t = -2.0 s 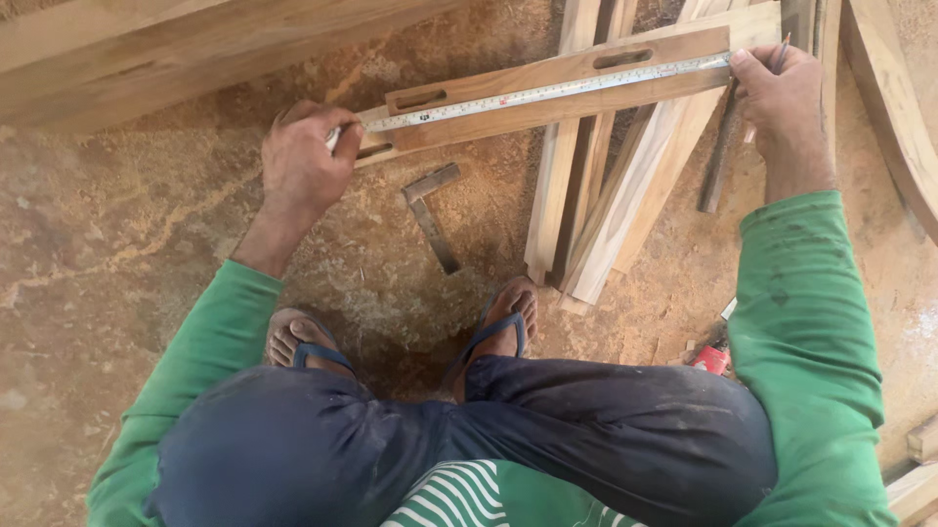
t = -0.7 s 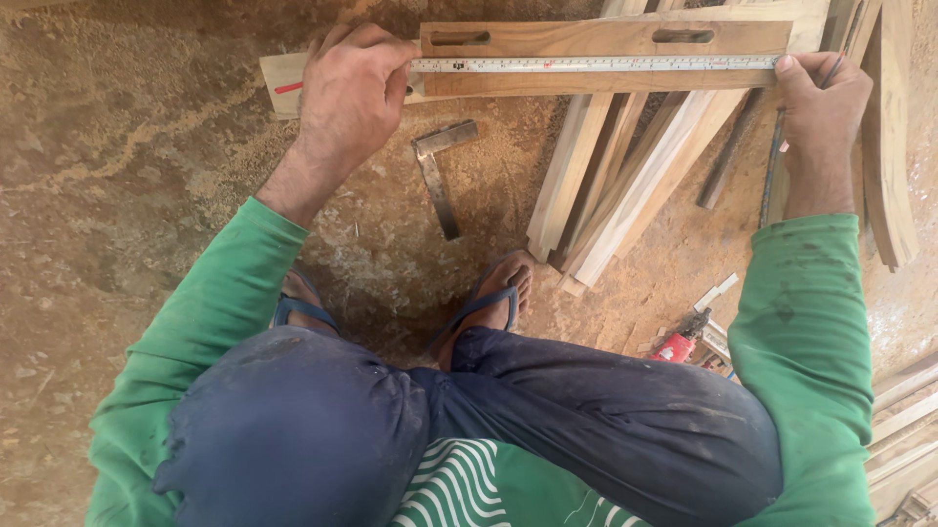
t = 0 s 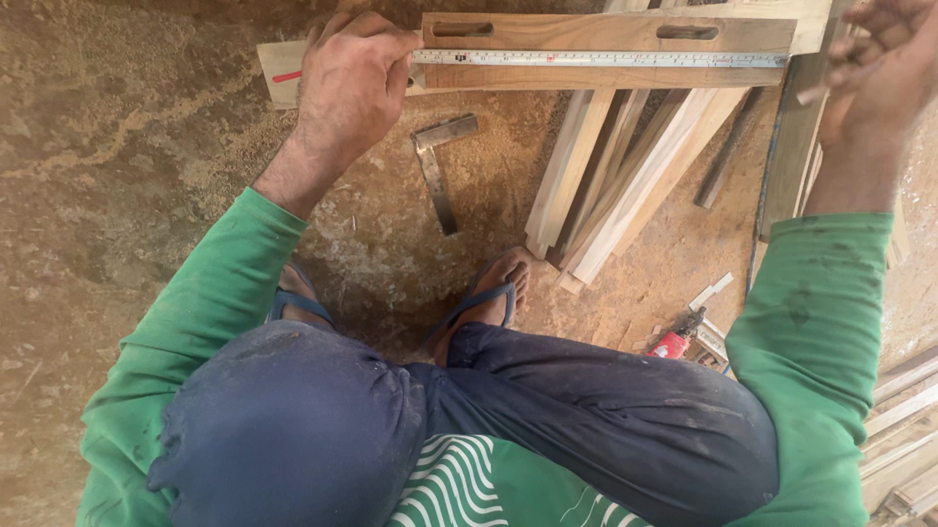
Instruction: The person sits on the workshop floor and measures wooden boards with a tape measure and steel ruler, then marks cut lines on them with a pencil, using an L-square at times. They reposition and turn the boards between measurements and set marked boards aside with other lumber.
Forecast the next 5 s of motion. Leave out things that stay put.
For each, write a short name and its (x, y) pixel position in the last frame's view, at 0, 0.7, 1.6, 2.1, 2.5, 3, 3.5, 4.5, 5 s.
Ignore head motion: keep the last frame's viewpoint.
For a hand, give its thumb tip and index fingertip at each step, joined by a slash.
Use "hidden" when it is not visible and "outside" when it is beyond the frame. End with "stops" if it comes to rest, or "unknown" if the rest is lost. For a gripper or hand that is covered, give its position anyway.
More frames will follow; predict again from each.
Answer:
blue and white tape measure: (405, 60) (410, 60) (391, 89) (438, 196) (476, 225) (481, 262) (516, 173) (560, 96) (560, 93)
red and white pencil: (835, 81) (630, 50) (698, 120) (502, 200) (501, 206) (374, 206) (393, 101) (381, 70) (432, 83)
left hand: (400, 58)/(415, 42) (405, 62)/(422, 45) (412, 81)/(422, 85) (441, 161)/(448, 150) (441, 198)/(408, 205) (480, 249)/(495, 240) (414, 115)/(411, 117) (369, 37)/(410, 64) (452, 68)/(451, 81)
right hand: outside/(882, 1) (634, 30)/(601, 59) (701, 88)/(675, 63) (472, 180)/(459, 145) (469, 199)/(456, 202) (468, 250)/(455, 224) (502, 161)/(506, 170) (541, 92)/(557, 84) (539, 89)/(557, 80)

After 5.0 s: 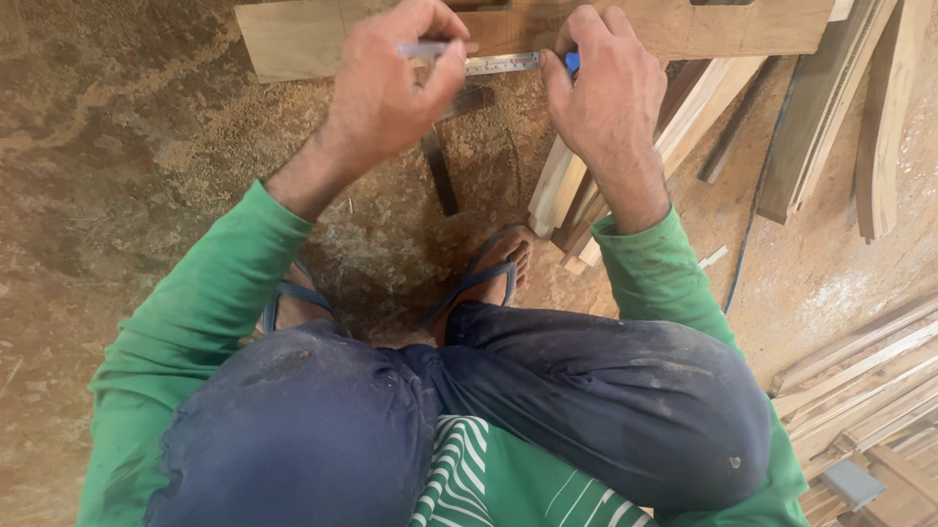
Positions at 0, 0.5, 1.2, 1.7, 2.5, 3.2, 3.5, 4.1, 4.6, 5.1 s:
blue and white tape measure: (572, 62) (570, 61) (568, 61) (569, 61) (569, 66) (567, 67) (493, 184) (420, 176) (435, 183) (358, 48)
red and white pencil: (434, 50) (417, 56) (428, 51) (434, 56) (433, 63) (346, 35) (411, 103) (487, 190) (507, 153) (913, 69)
left hand: (456, 33)/(454, 47) (399, 4)/(402, 27) (457, 55)/(459, 43) (459, 59)/(461, 47) (460, 62)/(460, 54) (390, 46)/(409, 44) (416, 150)/(402, 129) (441, 189)/(433, 139) (459, 190)/(442, 153) (376, 39)/(378, 27)
right hand: (549, 56)/(569, 47) (549, 57)/(567, 49) (548, 57)/(567, 48) (548, 57)/(567, 51) (548, 61)/(567, 55) (550, 66)/(564, 59) (480, 147)/(467, 148) (468, 162)/(437, 140) (469, 178)/(471, 171) (884, 28)/(883, 23)

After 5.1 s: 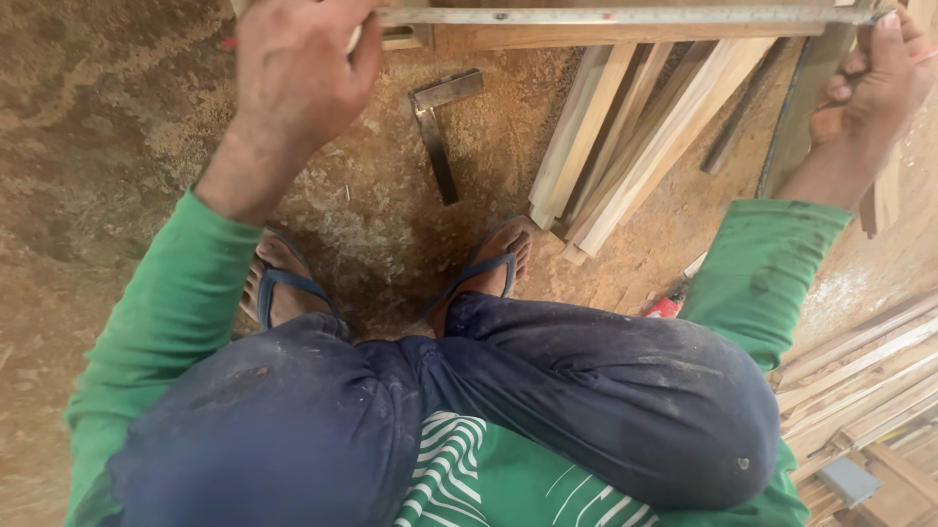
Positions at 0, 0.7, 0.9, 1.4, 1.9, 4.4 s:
blue and white tape measure: (356, 32) (328, 56) (329, 62) (327, 54) (325, 61) hidden
red and white pencil: (920, 59) (861, 69) (861, 71) (863, 63) (874, 77) (337, 94)
left hand: (373, 20)/(376, 7) (344, 45)/(350, 29) (345, 48)/(349, 32) (343, 41)/(350, 21) (350, 42)/(351, 39) (348, 98)/(364, 115)
right hand: (892, 17)/(891, 11) (830, 31)/(826, 30) (833, 28)/(825, 23) (828, 29)/(829, 29) (843, 31)/(845, 26) unknown

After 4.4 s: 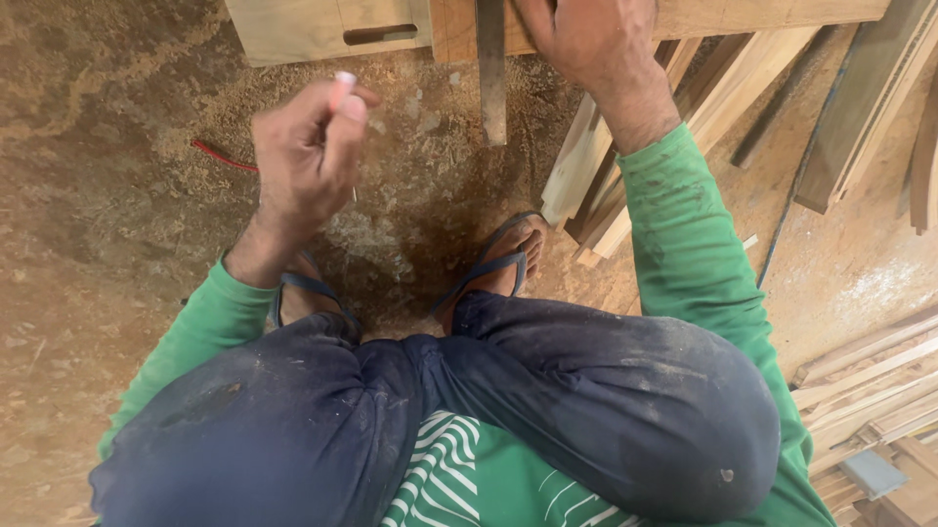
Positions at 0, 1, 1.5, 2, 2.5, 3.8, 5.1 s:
blue and white tape measure: hidden hidden (287, 196) (287, 196) (287, 196) hidden (235, 132)
red and white pencil: (342, 94) (455, 89) (448, 76) (438, 61) (435, 195) hidden (251, 104)
metal L-square: hidden hidden hidden (491, 28) (491, 4) (433, 201) (395, 203)
left hand: (352, 98)/(370, 114) (482, 79)/(458, 84) unknown

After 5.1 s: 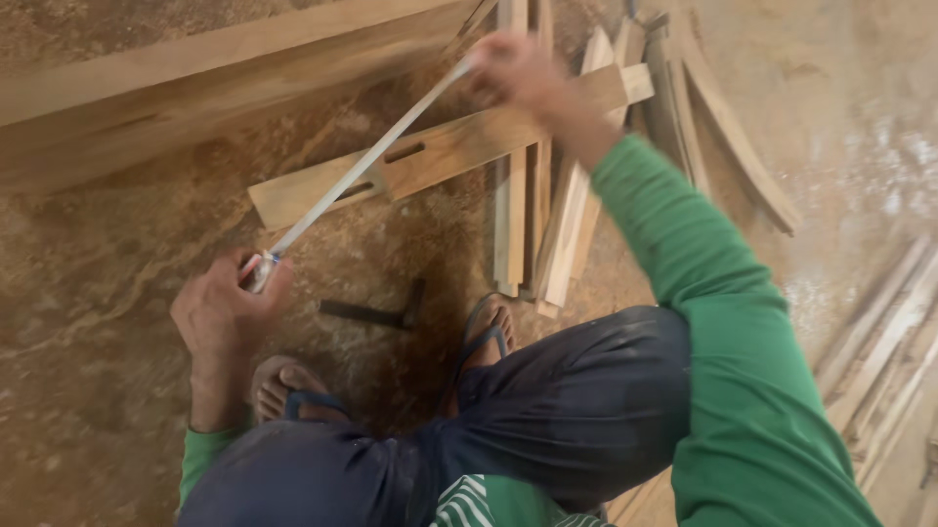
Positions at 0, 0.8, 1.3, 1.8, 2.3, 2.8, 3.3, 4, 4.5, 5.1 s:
blue and white tape measure: (259, 272) (234, 247) (228, 240) stops
red and white pencil: (258, 275) (227, 253) (227, 248) stops
left hand: (287, 266)/(257, 259) (242, 238)/(231, 238) stops
right hand: (473, 62)/(475, 62) (618, 70)/(617, 76) (621, 65)/(619, 72) stops

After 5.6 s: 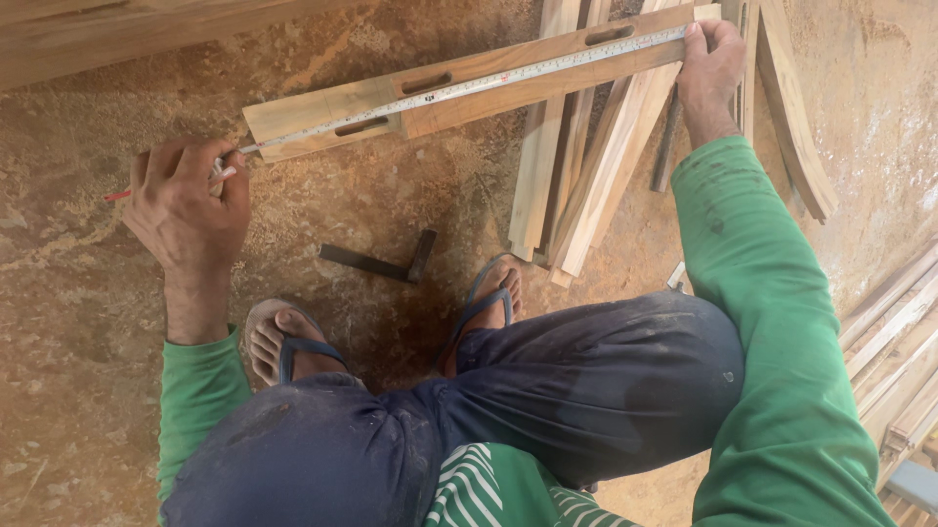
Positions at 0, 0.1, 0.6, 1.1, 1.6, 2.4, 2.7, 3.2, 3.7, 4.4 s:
blue and white tape measure: (218, 167) (219, 167) (218, 164) (227, 112) outside outside outside outside outside outside
red and white pencil: (226, 173) (226, 173) (225, 170) (234, 130) outside outside outside outside outside outside
left hand: (228, 168)/(223, 159) (227, 168)/(223, 158) (223, 166)/(222, 158) (244, 99)/(229, 88) outside unknown

